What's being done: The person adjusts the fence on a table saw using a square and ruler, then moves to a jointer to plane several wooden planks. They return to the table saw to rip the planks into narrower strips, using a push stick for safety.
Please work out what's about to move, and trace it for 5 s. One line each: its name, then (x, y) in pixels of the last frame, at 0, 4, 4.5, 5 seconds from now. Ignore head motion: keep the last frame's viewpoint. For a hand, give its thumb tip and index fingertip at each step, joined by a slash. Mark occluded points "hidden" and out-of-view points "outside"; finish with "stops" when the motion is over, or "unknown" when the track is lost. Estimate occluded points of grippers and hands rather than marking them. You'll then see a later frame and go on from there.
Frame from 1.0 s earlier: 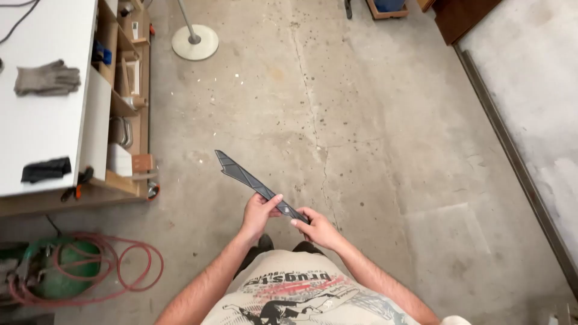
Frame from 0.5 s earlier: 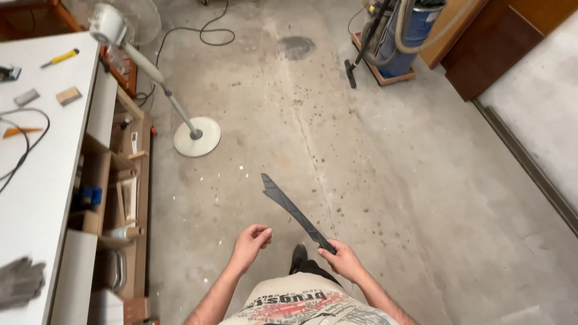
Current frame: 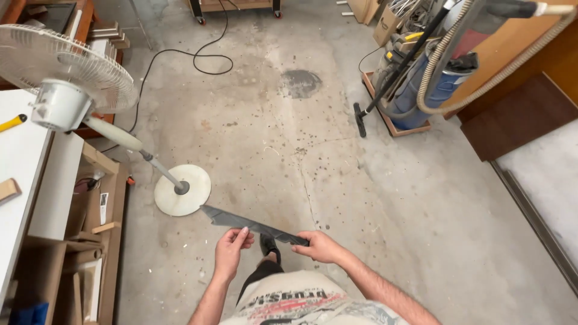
black plastic push stick: (256, 227) outside stops
left hand: (246, 229)/(249, 235) outside outside outside
right hand: (292, 248)/(294, 249) outside unknown

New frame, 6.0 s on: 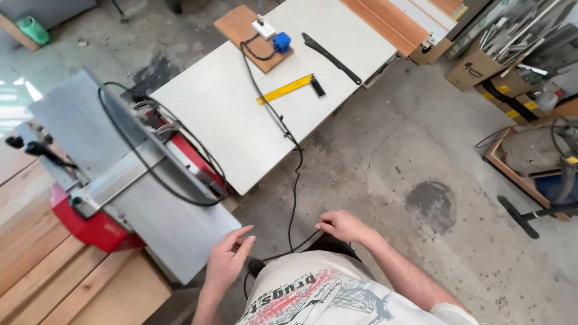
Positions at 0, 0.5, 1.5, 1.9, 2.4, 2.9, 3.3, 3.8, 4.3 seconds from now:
yellow try square with black handle: (290, 88) (290, 88) (290, 88) (290, 88) (337, 61) (376, 15) stops
wooden table saw fence with black lever: (421, 14) (421, 14) (421, 14) (421, 14) (421, 14) (421, 14) (421, 14) outside outside
left hand: (250, 240)/(252, 229) (389, 148)/(384, 147) (382, 49)/(379, 54) (322, 96)/(310, 97) (353, 60)/(350, 66) (396, 18)/(390, 22) (407, 20)/(403, 26) (434, 59)/(429, 60) (434, 47)/(431, 53)
right hand: (317, 228)/(326, 233) (423, 182)/(421, 183) (484, 18)/(492, 18) outside outside outside outside outside outside

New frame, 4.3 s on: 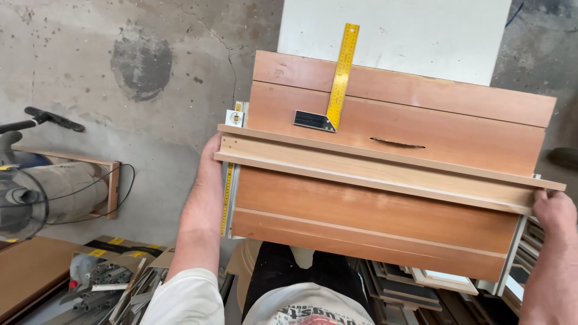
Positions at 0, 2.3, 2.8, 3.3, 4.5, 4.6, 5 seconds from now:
wooden table saw fence with black lever: (379, 172) (360, 170) (361, 189) (353, 187) (343, 174) stops
left hand: (228, 128)/(227, 129) (230, 129)/(235, 123) (225, 151)/(223, 146) (230, 152)/(228, 146) (226, 147)/(225, 142) (225, 146)/(225, 142) (225, 152)/(225, 148)
right hand: (541, 188)/(545, 198) (539, 207)/(540, 206) (518, 197)/(542, 196) (302, 166)/(297, 152) stops

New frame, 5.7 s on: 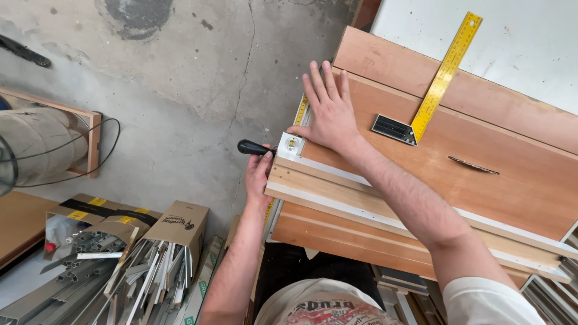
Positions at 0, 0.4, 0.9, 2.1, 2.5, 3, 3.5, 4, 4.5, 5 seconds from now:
wooden table saw fence with black lever: (424, 223) (423, 221) (424, 217) (426, 197) stops
left hand: (269, 157)/(267, 149) (269, 154)/(268, 146) (268, 154)/(266, 146) (275, 133)/(272, 126) (273, 134)/(271, 129) (274, 134)/(272, 128) (274, 135)/(272, 129) (274, 135)/(272, 129) (263, 121)/(275, 125) (266, 121)/(279, 127)
right hand: (286, 132)/(304, 77) (293, 115)/(307, 59) (380, 198)/(378, 177) (391, 177)/(391, 165) stops

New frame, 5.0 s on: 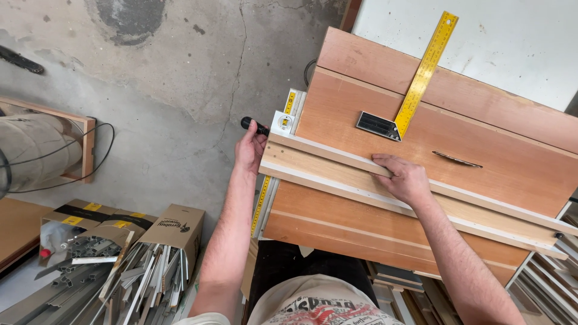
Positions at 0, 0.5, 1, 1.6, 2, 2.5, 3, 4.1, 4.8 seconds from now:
left hand: (252, 123)/(265, 129) (259, 121)/(273, 125) (264, 121)/(272, 131) (261, 122)/(272, 129) (260, 123)/(250, 120) (267, 119)/(277, 129) (268, 118)/(275, 133) (264, 115)/(262, 134) (265, 115)/(263, 133)

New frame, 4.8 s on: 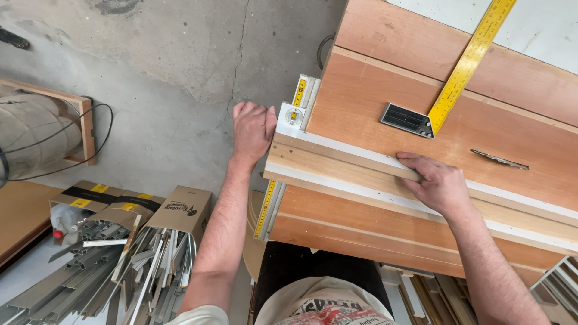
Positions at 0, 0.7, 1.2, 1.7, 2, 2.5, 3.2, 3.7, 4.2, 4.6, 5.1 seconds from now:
yellow try square with black handle: (465, 68) (465, 68) (465, 68) (465, 68) (465, 68) (465, 68) (465, 68) (458, 96) (464, 103) (480, 108) (483, 108)
wooden table saw fence with black lever: (439, 196) (439, 195) (439, 195) (438, 194) (437, 194) (435, 194) (434, 194) (457, 202) (426, 184) (424, 185) (421, 183)
left hand: (272, 109)/(270, 128) (272, 110)/(271, 128) (272, 110)/(272, 129) (272, 110)/(271, 128) (272, 109)/(276, 130) (274, 107)/(286, 118) (361, 130)/(363, 97) (419, 184)/(424, 142) (413, 177)/(435, 147) (422, 180)/(449, 152) (425, 181)/(453, 153)
right hand: (400, 177)/(401, 165) (398, 177)/(399, 165) (397, 176)/(399, 164) (399, 176)/(400, 164) (398, 176)/(400, 163) (395, 177)/(396, 164) (387, 172)/(392, 159) outside outside outside outside

